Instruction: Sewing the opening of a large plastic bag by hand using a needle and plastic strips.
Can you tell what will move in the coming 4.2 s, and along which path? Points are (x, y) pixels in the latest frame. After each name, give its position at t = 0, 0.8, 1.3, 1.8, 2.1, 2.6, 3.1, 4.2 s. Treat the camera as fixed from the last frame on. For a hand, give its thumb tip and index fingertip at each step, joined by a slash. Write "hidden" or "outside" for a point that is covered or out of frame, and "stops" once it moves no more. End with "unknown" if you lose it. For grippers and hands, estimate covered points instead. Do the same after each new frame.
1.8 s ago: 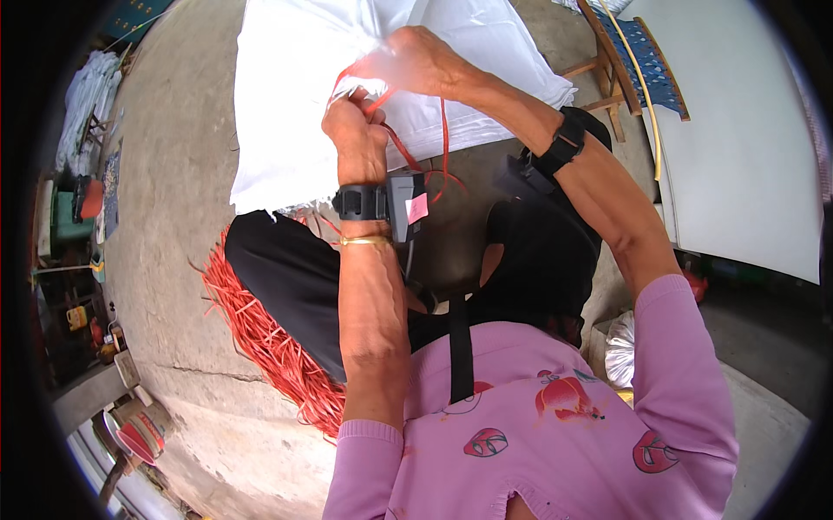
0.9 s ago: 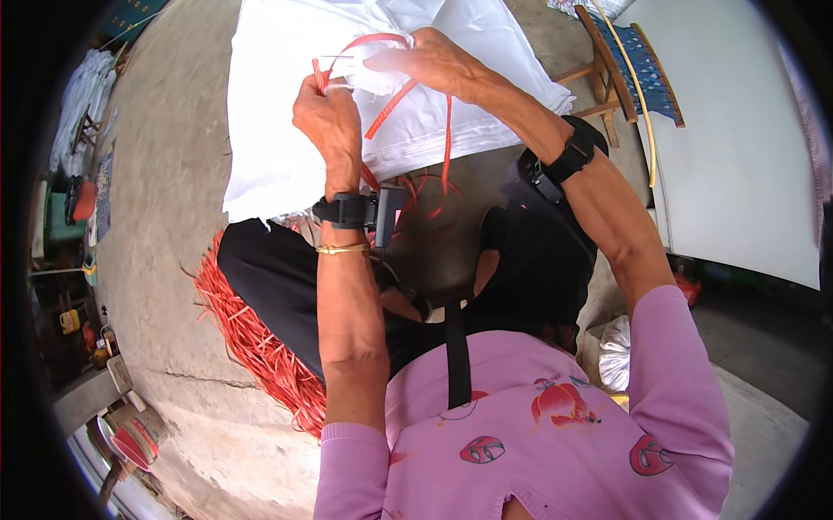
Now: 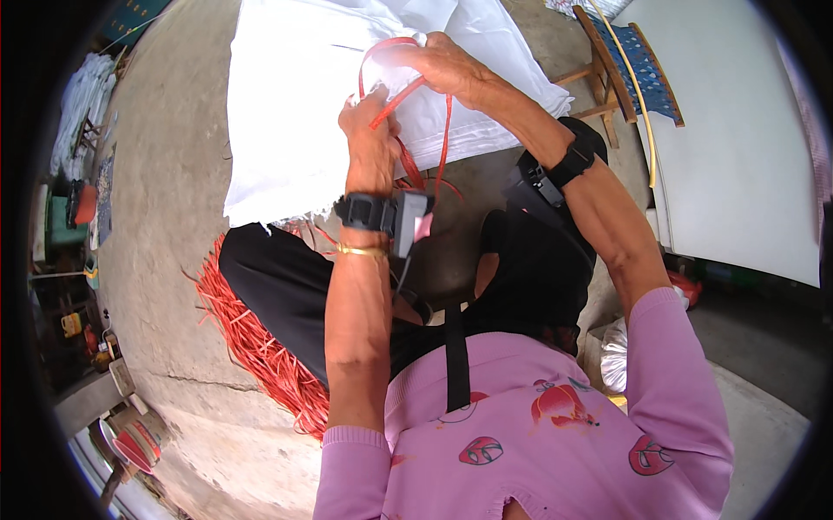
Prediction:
white woven plastic bag: (371, 32) (360, 57) (372, 49) (387, 42) (359, 16) (375, 19) (380, 30) (345, 37)
red plastic strip: (446, 130) (467, 150) (456, 157) (425, 164) (423, 98) (445, 120) (447, 98) (464, 195)
bunch of red plastic strips: (409, 162) (391, 191) (352, 180) (366, 163) (375, 153) (382, 144) (389, 156) (349, 188)
left hand: (380, 88)/(374, 88) (340, 110)/(337, 94) (362, 66)/(359, 42) (381, 73)/(376, 78) (337, 44)/(342, 68) (363, 54)/(359, 64) (367, 67)/(366, 78) (298, 114)/(298, 120)
right hand: (381, 59)/(410, 78) (401, 111)/(419, 95) (360, 51)/(374, 30) (383, 100)/(377, 103) (400, 128)/(400, 135) (393, 103)/(386, 125) (393, 96)/(384, 111) (640, 272)/(632, 296)

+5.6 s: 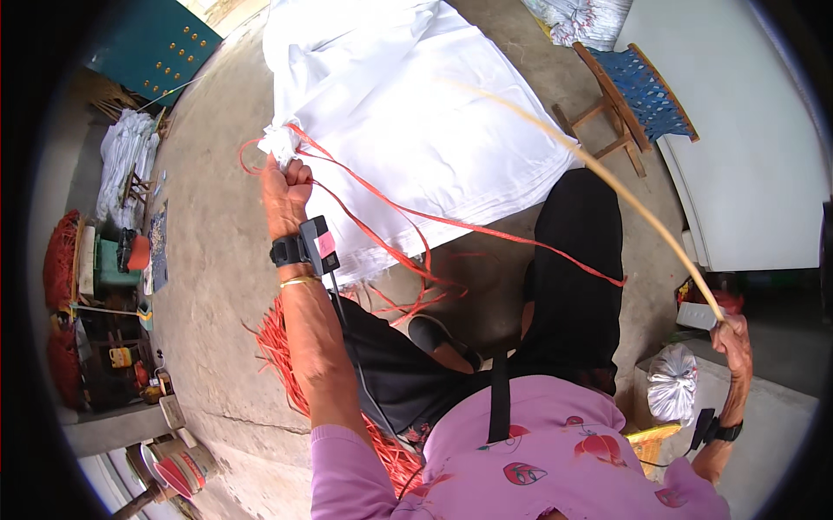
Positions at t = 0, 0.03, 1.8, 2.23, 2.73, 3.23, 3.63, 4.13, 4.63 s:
bunch of red plastic strips: (371, 235) (371, 236) (448, 273) (432, 279) (457, 275) (462, 315) (458, 322) stops
long bamboo stick: (612, 179) (609, 191) (652, 191) stops
left hand: (279, 147)/(280, 154) (280, 146)/(280, 155) (405, 214)/(418, 208) (338, 235)/(355, 230) (427, 256)/(443, 253) (461, 273)/(470, 276) (468, 276)/(474, 279) stops
right hand: (721, 321)/(719, 342) (717, 318)/(716, 339) (476, 272)/(480, 266) (474, 289)/(484, 299) (485, 288)/(489, 298) (493, 265)/(489, 280) (484, 273)/(487, 283) (485, 271)/(492, 279) (483, 272)/(495, 282)

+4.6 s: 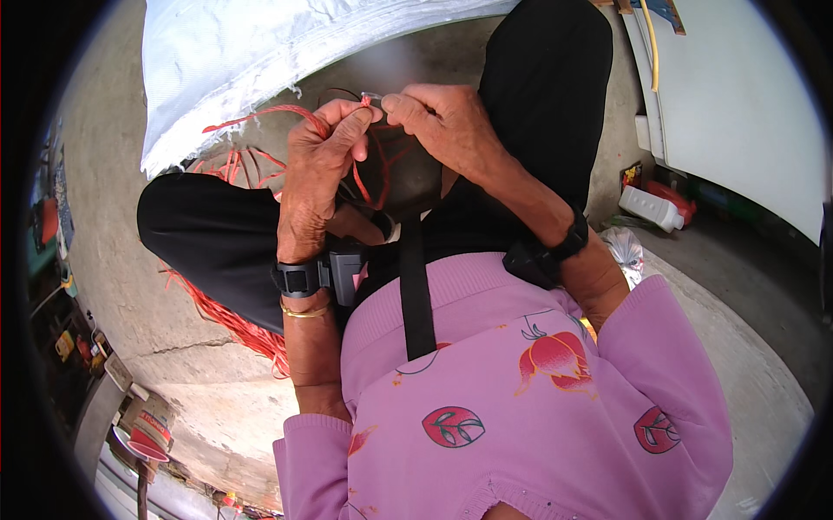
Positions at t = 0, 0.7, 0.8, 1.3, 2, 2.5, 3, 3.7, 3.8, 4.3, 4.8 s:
white woven plastic bag: (260, 32) (260, 32) (260, 32) (260, 32) (260, 32) (260, 32) (260, 32) outside outside outside outside
bunch of red plastic strips: (357, 173) (359, 171) (359, 171) (337, 154) (353, 140) (369, 148) (354, 124) (366, 107) (359, 106) (373, 91) (380, 77)
long metal needle: (375, 96) (376, 110) (376, 111) (354, 108) (362, 88) (423, 63) (415, 33) hidden hidden hidden outside
left hand: (368, 111)/(378, 116) (365, 111)/(373, 119) (365, 111)/(375, 116) (296, 96)/(311, 94) (311, 95)/(330, 89) (348, 93)/(370, 92) (327, 102)/(342, 114) (306, 16)/(312, 22) (325, 8)/(317, 13) outside outside
right hand: (390, 101)/(408, 117) (385, 115)/(409, 125) (384, 121)/(406, 127) (393, 101)/(397, 95) (395, 98)/(377, 101) (412, 69)/(383, 89) (398, 60)/(375, 88) outside outside outside outside

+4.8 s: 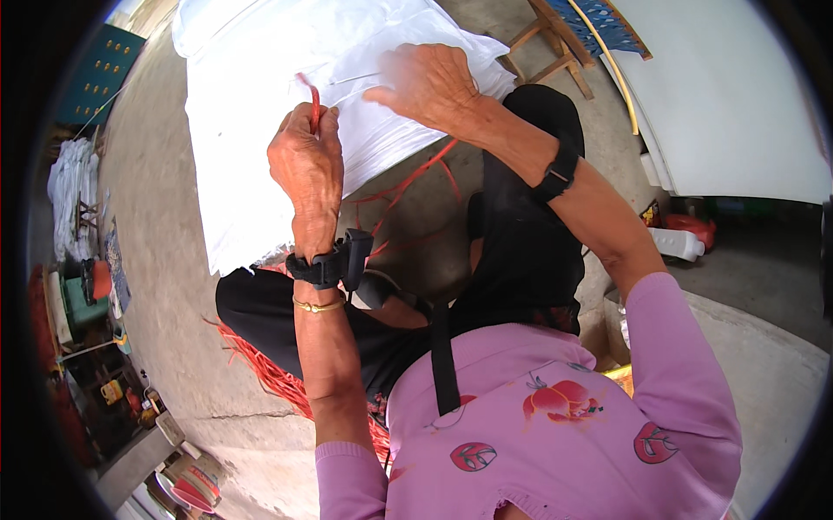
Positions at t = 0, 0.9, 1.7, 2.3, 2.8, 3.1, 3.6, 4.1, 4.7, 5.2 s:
bunch of red plastic strips: (397, 195) (421, 165) (348, 191) (361, 192) (418, 167) (422, 162) (419, 161) (419, 157) (413, 159) (441, 158)
long metal needle: (358, 78) (402, 48) (407, 62) (407, 68) (403, 58) (409, 43) (406, 48) (377, 77) (371, 73) (366, 92)
left hand: (328, 112)/(319, 123) (380, 101)/(375, 108) (281, 85)/(292, 87) (297, 59)/(294, 88) (382, 96)/(373, 95) (380, 88)/(373, 87) (371, 87)/(373, 93) (362, 84)/(381, 111) (389, 87)/(395, 96) (401, 90)/(396, 104)
right hand: (374, 97)/(402, 79) (430, 63)/(433, 52) (438, 76)/(434, 66) (434, 80)/(433, 71) (441, 73)/(437, 60) (436, 61)/(444, 48) (434, 62)/(434, 49) (401, 84)/(409, 78) (406, 83)/(407, 79) (401, 97)/(404, 89)

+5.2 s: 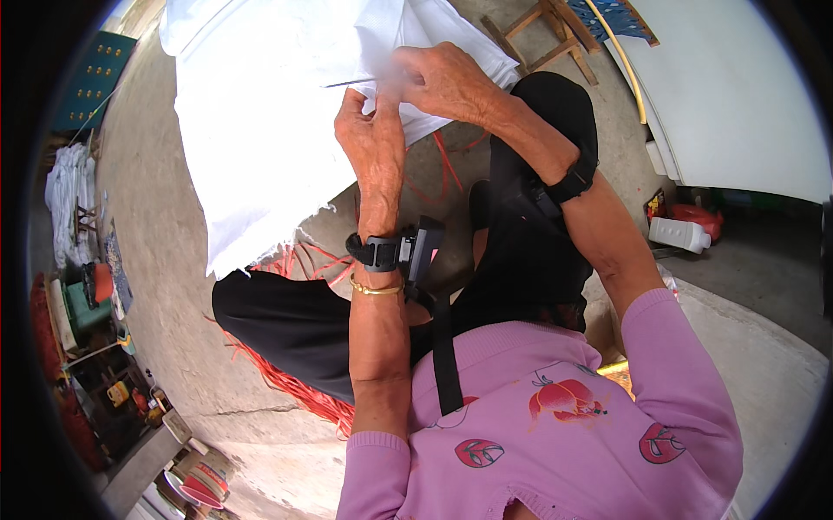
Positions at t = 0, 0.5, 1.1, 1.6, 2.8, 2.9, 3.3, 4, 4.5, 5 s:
white woven plastic bag: (297, 75) (296, 81) (298, 84) (289, 90) (288, 63) (296, 69) (294, 69) (265, 97) (259, 104) (251, 114)
bunch of red plastic strips: (440, 149) (434, 146) (433, 146) (420, 155) (423, 147) (435, 145) (401, 175) (374, 195) (358, 199) (375, 195)
long metal needle: (358, 82) (360, 88) (362, 94) (350, 91) (375, 85) (345, 91) hidden hidden (266, 113) hidden
left hand: (395, 79)/(390, 94) (390, 87)/(391, 105) (391, 89)/(389, 106) (359, 93)/(362, 106) (351, 94)/(348, 98) (393, 88)/(390, 82) (305, 131)/(300, 116) (273, 173)/(264, 159) (280, 164)/(249, 149) (302, 134)/(296, 128)
right hand: (396, 86)/(399, 77) (403, 89)/(400, 79) (399, 88)/(406, 79) (384, 95)/(390, 82) (396, 80)/(435, 82) (383, 70)/(421, 91) (397, 59)/(437, 68) (353, 89)/(404, 82) (293, 107)/(344, 121) (299, 104)/(350, 130)

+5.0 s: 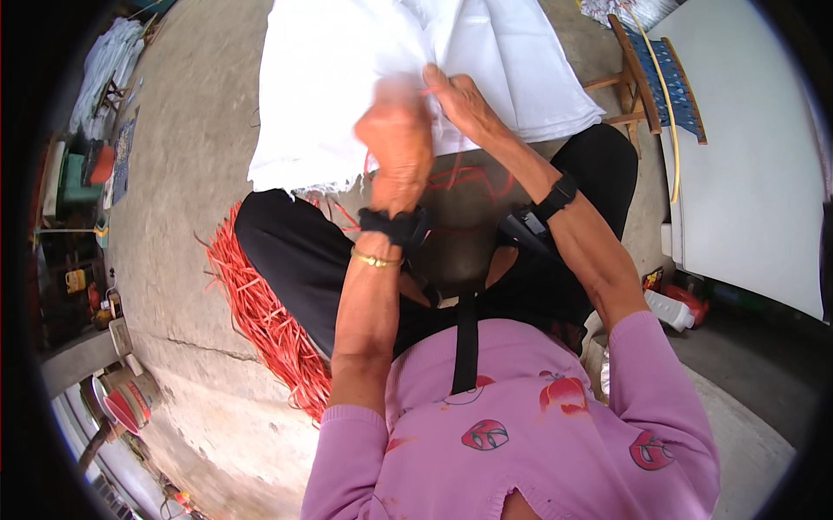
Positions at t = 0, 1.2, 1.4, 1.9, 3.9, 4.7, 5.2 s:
white woven plastic bag: (371, 52) (374, 54) (372, 53) (381, 51) (395, 52) (387, 51) (382, 44)
bunch of red plastic strips: (449, 175) (428, 181) (450, 173) (449, 174) (458, 174) (442, 168) (453, 173)
left hand: (410, 93)/(410, 85) (324, 110)/(320, 99) (403, 86)/(397, 75) (403, 94)/(393, 88) (415, 107)/(396, 91) (367, 106)/(364, 100) (404, 76)/(395, 68)
right hand: (420, 67)/(446, 111) (402, 82)/(449, 86) (391, 86)/(429, 100) (399, 69)/(434, 87) (417, 77)/(449, 80) (438, 83)/(470, 83) (403, 75)/(432, 72)

